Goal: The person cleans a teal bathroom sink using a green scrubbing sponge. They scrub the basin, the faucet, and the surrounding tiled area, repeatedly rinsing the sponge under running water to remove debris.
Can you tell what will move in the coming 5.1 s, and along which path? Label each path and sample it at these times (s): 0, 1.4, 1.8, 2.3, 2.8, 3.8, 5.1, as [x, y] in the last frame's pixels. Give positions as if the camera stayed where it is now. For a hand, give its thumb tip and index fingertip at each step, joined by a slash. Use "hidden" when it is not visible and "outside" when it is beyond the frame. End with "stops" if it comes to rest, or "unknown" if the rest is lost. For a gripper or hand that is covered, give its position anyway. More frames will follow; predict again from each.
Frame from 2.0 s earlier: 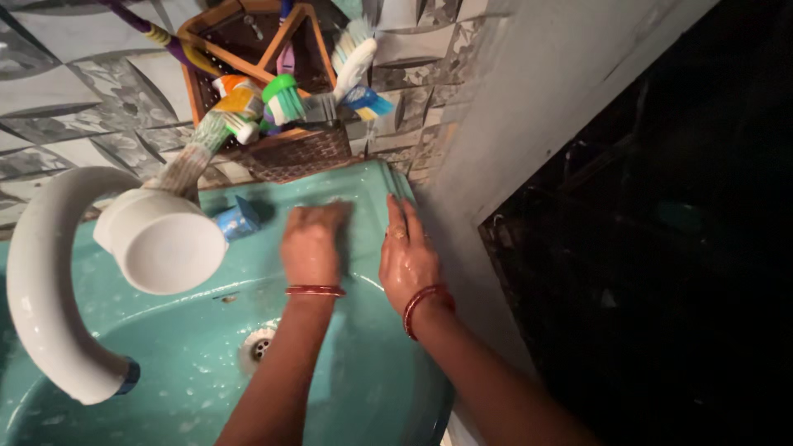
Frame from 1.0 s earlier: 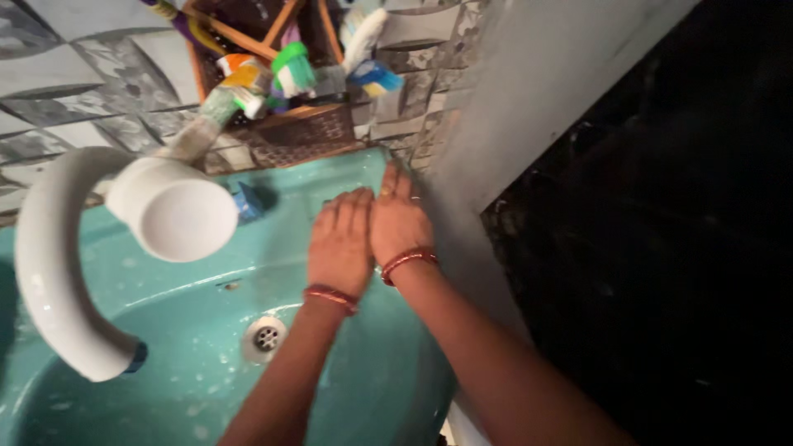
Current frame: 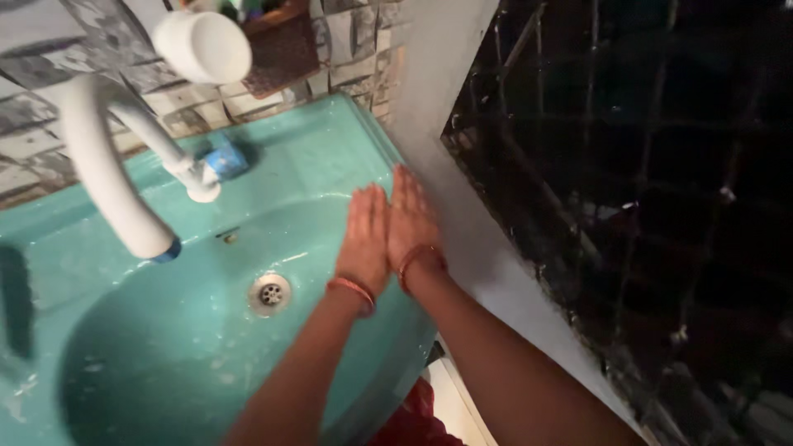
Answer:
green scrubbing sponge: hidden hidden [245, 290] [223, 266] [209, 266] [151, 308] [244, 314]
left hand: [381, 240]/[378, 195] [292, 310]/[251, 284] [237, 299]/[241, 291] [230, 271]/[211, 267] [197, 272]/[197, 257] [150, 317]/[155, 307] [241, 321]/[237, 307]
right hand: [383, 199]/[401, 164] [330, 351]/[308, 302] [286, 353]/[284, 299] [264, 357]/[271, 289] [257, 355]/[265, 283] [199, 381]/[203, 327] [263, 421]/[277, 365]

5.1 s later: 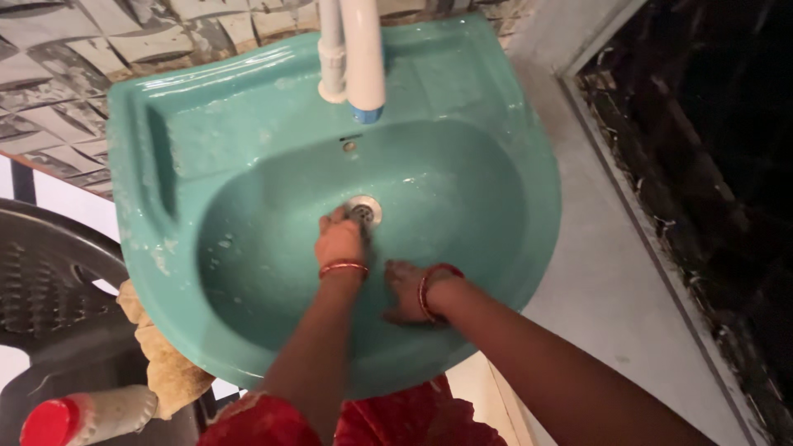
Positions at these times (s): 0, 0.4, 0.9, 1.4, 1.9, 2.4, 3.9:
green scrubbing sponge: [358, 227] [347, 211] hidden hidden hidden hidden hidden
left hand: [355, 233]/[353, 219] [352, 226]/[355, 219] [350, 265]/[347, 238] [328, 304]/[313, 254] [443, 305]/[424, 299] [421, 318]/[405, 331] [113, 204]/[75, 175]
right hand: [387, 317]/[393, 276] [422, 283]/[430, 239] [410, 285]/[418, 246] [480, 257]/[474, 232] [473, 316]/[470, 310] [446, 323]/[457, 331] [164, 269]/[204, 216]

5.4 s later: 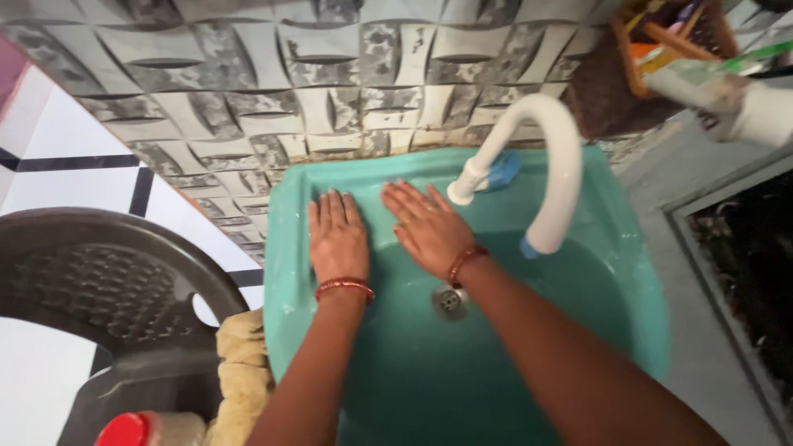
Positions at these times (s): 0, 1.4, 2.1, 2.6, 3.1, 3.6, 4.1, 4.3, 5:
green scrubbing sponge: hidden hidden hidden [465, 186] [451, 175] [465, 187] [399, 201] [392, 208] hidden
left hand: [349, 217]/[339, 191] [476, 232]/[465, 208] [444, 206]/[442, 165] [460, 190]/[466, 180] [436, 181]/[443, 161] [457, 190]/[466, 167] [430, 210]/[404, 194] [423, 216]/[395, 202] [369, 259]/[362, 228]
right hand: [397, 230]/[384, 194] [534, 254]/[515, 220] [514, 254]/[497, 209] [511, 252]/[495, 210] [508, 253]/[493, 209] [507, 255]/[492, 214] [506, 254]/[493, 212] [505, 253]/[492, 213] [490, 255]/[466, 220]

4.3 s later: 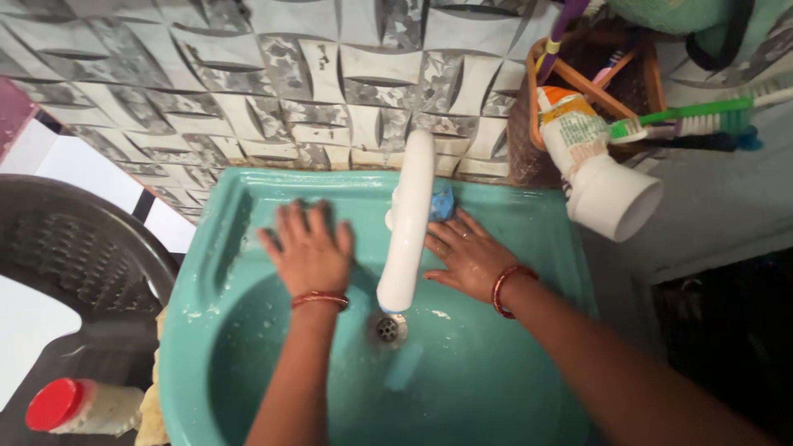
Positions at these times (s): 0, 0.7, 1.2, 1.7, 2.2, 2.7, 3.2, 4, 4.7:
green scrubbing sponge: [310, 213] hidden hidden hidden [376, 309] [381, 318] [390, 326] [383, 321] [393, 319]
left hand: [341, 226]/[316, 207] [276, 262]/[273, 230] [271, 316]/[307, 277] [344, 340]/[350, 312] [373, 318]/[377, 320] [389, 327]/[384, 328] [396, 337]/[398, 321] [393, 332]/[384, 318] [405, 321]/[401, 316]
right hand: [427, 276]/[420, 232] [411, 276]/[389, 235] [449, 364]/[444, 318] [384, 414]/[387, 356] [391, 388]/[412, 324] [382, 391]/[400, 315] [390, 390]/[404, 326] [386, 392]/[401, 325] [383, 398]/[400, 324]

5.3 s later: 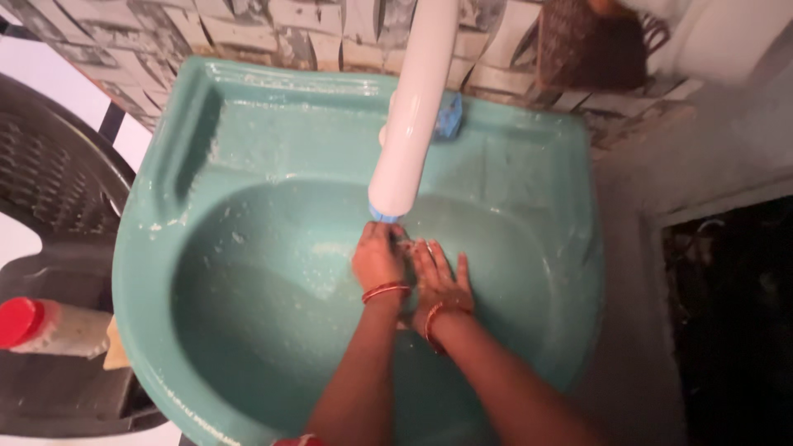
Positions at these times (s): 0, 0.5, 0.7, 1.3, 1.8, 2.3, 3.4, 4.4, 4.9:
green scrubbing sponge: [394, 238] hidden hidden hidden [338, 148] [308, 124] hidden hidden hidden
left hand: [395, 240]/[394, 230] [326, 183]/[323, 204] [401, 185]/[402, 185] [402, 169]/[351, 160] [363, 165]/[350, 147] [339, 147]/[307, 116] [565, 215]/[567, 166] [611, 202]/[615, 174] [622, 238]/[631, 199]
right hand: [392, 324]/[416, 248] [452, 246]/[425, 219] [466, 198]/[452, 149] [457, 206]/[451, 150] [452, 208]/[455, 149] [450, 206]/[454, 149] [546, 242]/[561, 195] [590, 202]/[587, 188] [612, 247]/[607, 241]

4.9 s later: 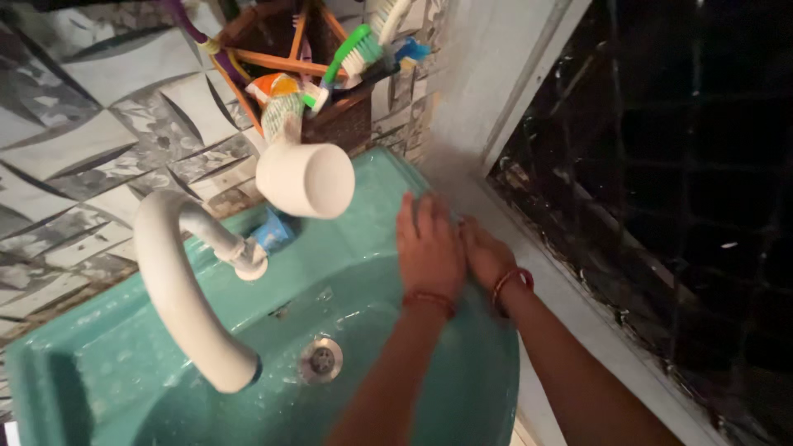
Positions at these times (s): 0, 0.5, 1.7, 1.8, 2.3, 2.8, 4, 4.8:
green scrubbing sponge: hidden hidden outside outside [239, 423] [257, 392] hidden [235, 375]
left hand: [458, 227]/[441, 197] [496, 342]/[456, 292] outside outside [324, 427]/[287, 379] [265, 403]/[268, 389] [316, 363]/[307, 359] [248, 383]/[225, 372]
right hand: [466, 226]/[465, 218] [496, 294]/[506, 278] outside/[381, 434] outside/[376, 432] [342, 432]/[327, 381] [317, 417]/[316, 354] [351, 430]/[335, 351] [325, 336]/[279, 332]

